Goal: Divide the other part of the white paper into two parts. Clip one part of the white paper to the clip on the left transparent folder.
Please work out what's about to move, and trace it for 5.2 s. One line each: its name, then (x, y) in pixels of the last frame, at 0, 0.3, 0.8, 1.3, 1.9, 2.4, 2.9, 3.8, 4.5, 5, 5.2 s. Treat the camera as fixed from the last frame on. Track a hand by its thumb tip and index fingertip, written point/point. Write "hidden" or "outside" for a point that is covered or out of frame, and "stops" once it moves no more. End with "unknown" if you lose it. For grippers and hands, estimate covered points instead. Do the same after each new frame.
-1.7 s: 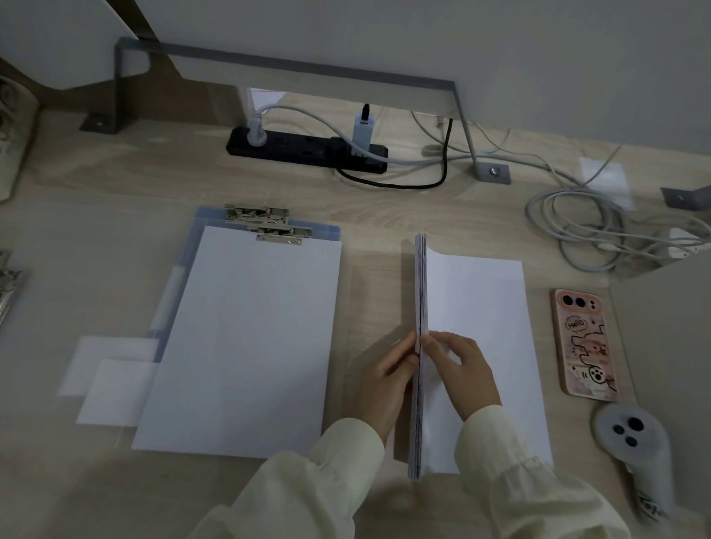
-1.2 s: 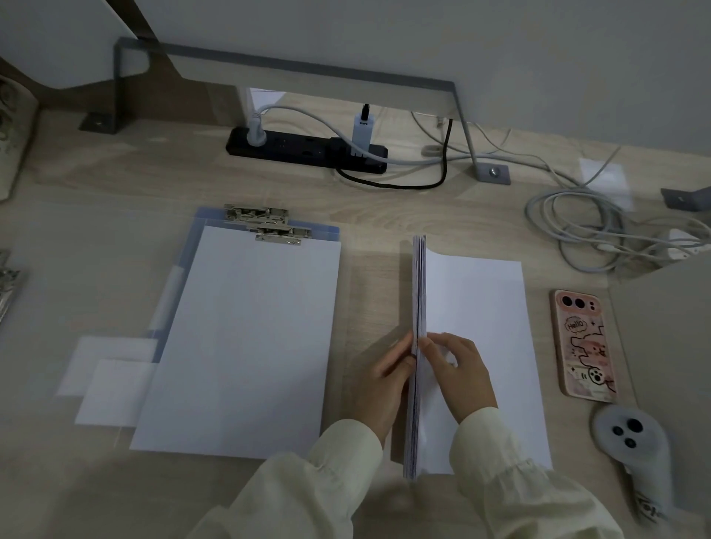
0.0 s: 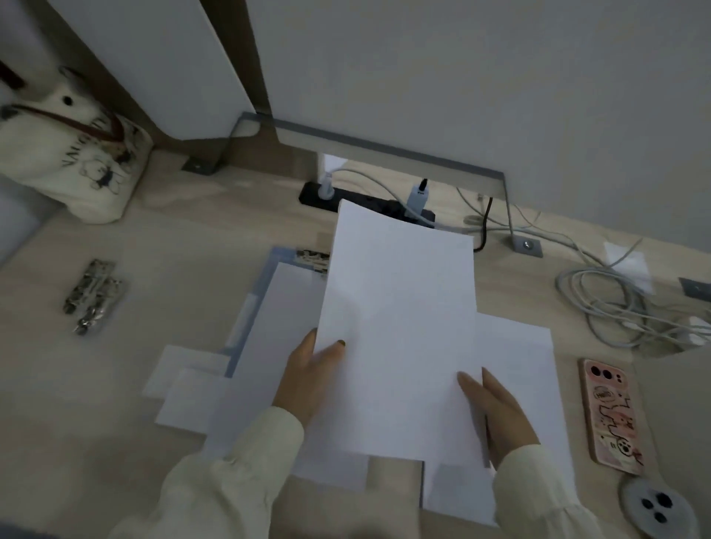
sheaf of white paper: (400, 333) (253, 336) (170, 332) (188, 338) (190, 339) (183, 331) (176, 326) (171, 335) stops
transparent folder with metal clips and red label: (233, 339) (233, 339) (233, 339) (324, 356) (321, 357) (326, 355) (320, 352) stops
left hand: (344, 341)/(348, 321) (172, 347)/(174, 339) (74, 333)/(82, 333) (75, 342)/(92, 338) (80, 273)/(97, 306) (97, 278)/(113, 275) (95, 278)/(120, 280) (71, 298)/(98, 314) (77, 320)/(90, 334) (84, 333)/(96, 343) (83, 331)/(97, 338)
right hand: (455, 374)/(456, 364) (303, 364)/(313, 349) (210, 358)/(207, 346) (219, 367)/(224, 355) (225, 369)/(221, 357) (214, 363)/(218, 349) (203, 359)/(207, 344) (205, 371)/(199, 355) (205, 371)/(200, 355) (207, 371)/(202, 357) (208, 369)/(208, 359)

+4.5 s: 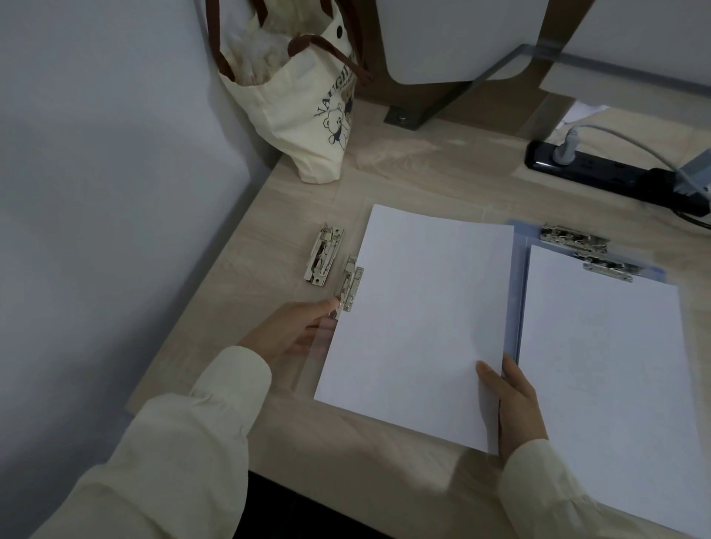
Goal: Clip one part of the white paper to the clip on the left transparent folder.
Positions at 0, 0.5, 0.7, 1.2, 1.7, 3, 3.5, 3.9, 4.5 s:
sheaf of white paper: (424, 322) (424, 322) (423, 322) (428, 317) (701, 377) hidden hidden hidden hidden
transparent folder with metal clips and red label: (505, 339) (505, 339) (503, 338) (512, 341) (605, 358) (561, 334) (333, 325) (194, 392) (154, 521)
transparent folder with metal clips: hidden hidden hidden hidden (521, 335) (521, 335) (521, 335) (484, 367) (491, 410)
left hand: (340, 296)/(345, 311) (338, 309)/(340, 318) (336, 306)/(343, 314) (353, 292)/(354, 300) (671, 349)/outside (580, 361)/(547, 339) (286, 406)/(278, 374) (123, 507)/(102, 486) outside
right hand: (474, 366)/(471, 349) (474, 366)/(469, 351) (474, 365)/(469, 352) (454, 369)/(469, 332) outside (679, 394)/(669, 379) (449, 368)/(437, 364) (397, 398)/(426, 335) (422, 393)/(407, 335)

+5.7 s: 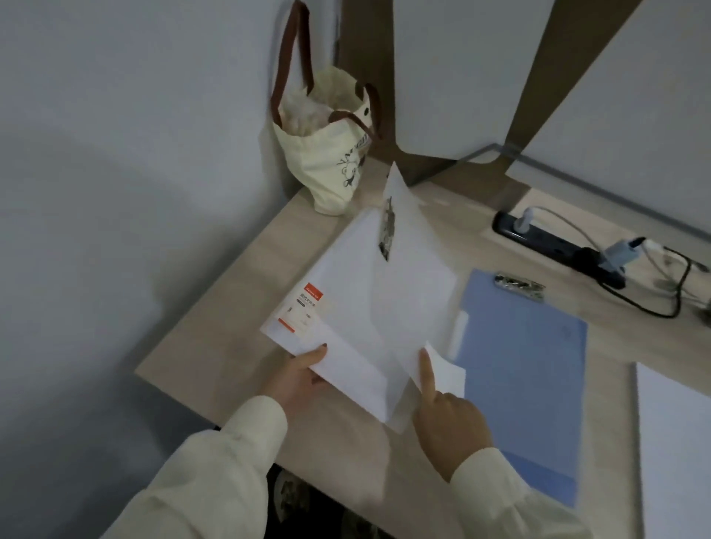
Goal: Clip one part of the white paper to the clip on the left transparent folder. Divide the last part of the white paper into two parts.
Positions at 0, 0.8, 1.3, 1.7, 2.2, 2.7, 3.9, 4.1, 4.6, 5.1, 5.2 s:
sheaf of white paper: (675, 450) (675, 450) (675, 450) (675, 450) (675, 450) (675, 450) (675, 450) (675, 450) outside outside outside
transparent folder with metal clips and red label: (350, 311) (372, 314) (383, 309) stops
transparent folder with metal clips: (453, 328) (449, 323) (456, 331) (459, 337) (453, 339) (457, 344) stops
left hand: (329, 346)/(333, 331) (338, 351)/(348, 343) (355, 351)/(358, 362) (348, 327)/(322, 283) (334, 322)/(317, 284) (337, 332)/(313, 286) (638, 459)/(630, 432) (661, 482)/(666, 480) (675, 471)/(691, 485) outside outside
right hand: (431, 412)/(431, 348) (407, 388)/(408, 337) (425, 382)/(424, 373) (515, 442)/(556, 436) (543, 450)/(592, 449) (552, 448)/(585, 442) (694, 503)/(682, 480) (689, 509)/(677, 481) (688, 487)/(682, 483) outside/(699, 490) outside/(701, 488)

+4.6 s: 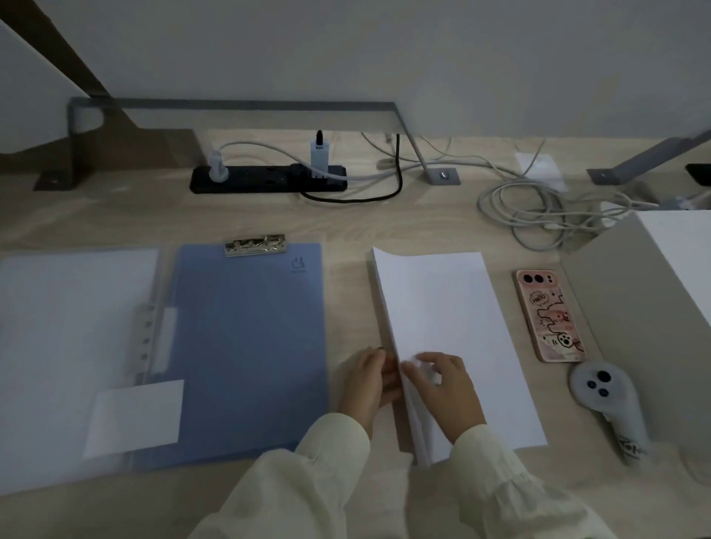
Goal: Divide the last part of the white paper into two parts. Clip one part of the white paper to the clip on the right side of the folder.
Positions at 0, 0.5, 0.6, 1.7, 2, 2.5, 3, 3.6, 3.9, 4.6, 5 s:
sheaf of white paper: (450, 345) (466, 343) (467, 343) (468, 343) (455, 344) (416, 338) (279, 367) (268, 364) (263, 364) (265, 372) (266, 370)
sheaf of white paper: hidden hidden hidden (393, 328) (422, 317) stops
left hand: (389, 356)/(406, 360) (430, 358)/(428, 335) (426, 359)/(425, 334) (392, 360)/(391, 333) (424, 340)/(411, 337) (353, 345)/(359, 321) (200, 375)/(206, 364) (193, 336)/(173, 353) (191, 340)/(169, 355) stops
right hand: (403, 365)/(413, 357) (424, 355)/(417, 359) (426, 354)/(416, 357) (431, 356)/(425, 354) (429, 356)/(417, 355) (461, 329)/(476, 311) (323, 332)/(321, 331) (271, 274)/(275, 256) (235, 249)/(233, 230) (253, 270)/(231, 244) (256, 236)/(264, 235)

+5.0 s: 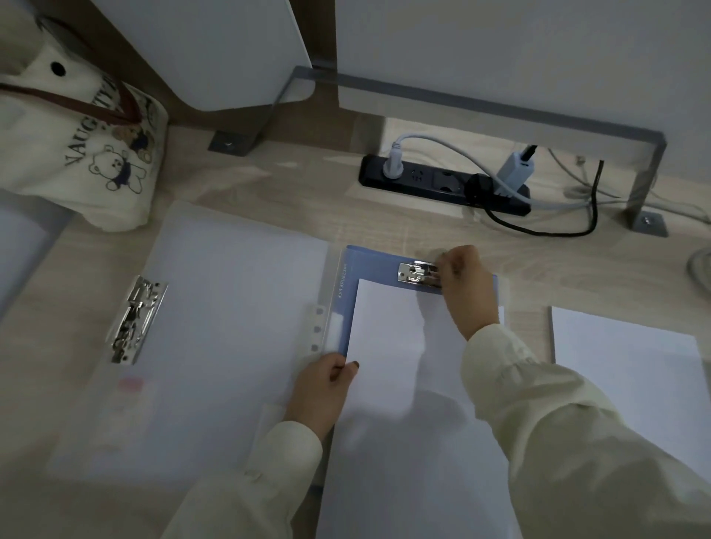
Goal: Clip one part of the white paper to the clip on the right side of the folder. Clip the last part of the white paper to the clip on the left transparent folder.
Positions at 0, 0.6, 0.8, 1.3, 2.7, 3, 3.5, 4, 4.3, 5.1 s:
sheaf of white paper: (420, 406) (420, 408) (419, 408) (425, 393) (416, 384) (415, 381) (414, 374) (417, 373) (417, 375) (428, 393)
left hand: (353, 359)/(346, 378) (349, 363)/(356, 363) (352, 362)/(359, 361) (358, 344)/(361, 348) (348, 330)/(337, 326) (351, 341)/(367, 316) (371, 342)/(366, 309) (373, 341)/(365, 311) (373, 341)/(366, 314) (565, 474)/(546, 428)
right hand: (444, 258)/(446, 256) (502, 349)/(503, 335) (497, 352)/(488, 354) (491, 350)/(486, 350) (486, 337)/(498, 336) (486, 325)/(488, 305) (434, 277)/(436, 245) (401, 280)/(409, 246) (401, 277)/(406, 246) (703, 470)/(709, 443)

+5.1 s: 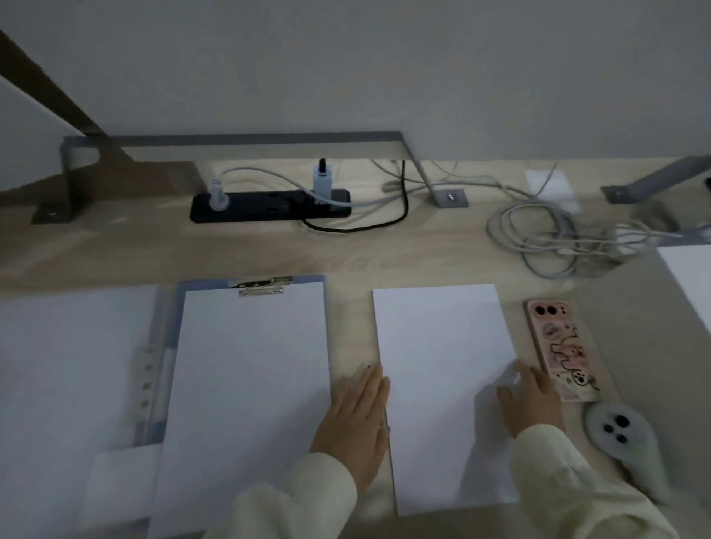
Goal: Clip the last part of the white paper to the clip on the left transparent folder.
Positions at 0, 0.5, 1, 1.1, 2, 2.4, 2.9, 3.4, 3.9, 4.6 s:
sheaf of white paper: (447, 389) (454, 393) (466, 357) (445, 348) (28, 450) (59, 434) (87, 431) (74, 430) (63, 422) (70, 417)
transparent folder with metal clips: (158, 395) (158, 395) (158, 395) (158, 395) (211, 393) (214, 394) (219, 397) (225, 393) (228, 387) (206, 391)
left hand: (383, 432)/(378, 397) (411, 437)/(392, 379) (407, 365)/(372, 343) (373, 358)/(369, 344) outside outside outside outside outside outside
right hand: (503, 392)/(512, 368) (511, 384)/(511, 389) (543, 362)/(536, 341) (530, 346)/(524, 325) (87, 465)/(85, 445) (104, 454)/(110, 434) (129, 453)/(133, 433) (122, 453)/(117, 438) (109, 444)/(107, 427) (113, 436)/(127, 412)

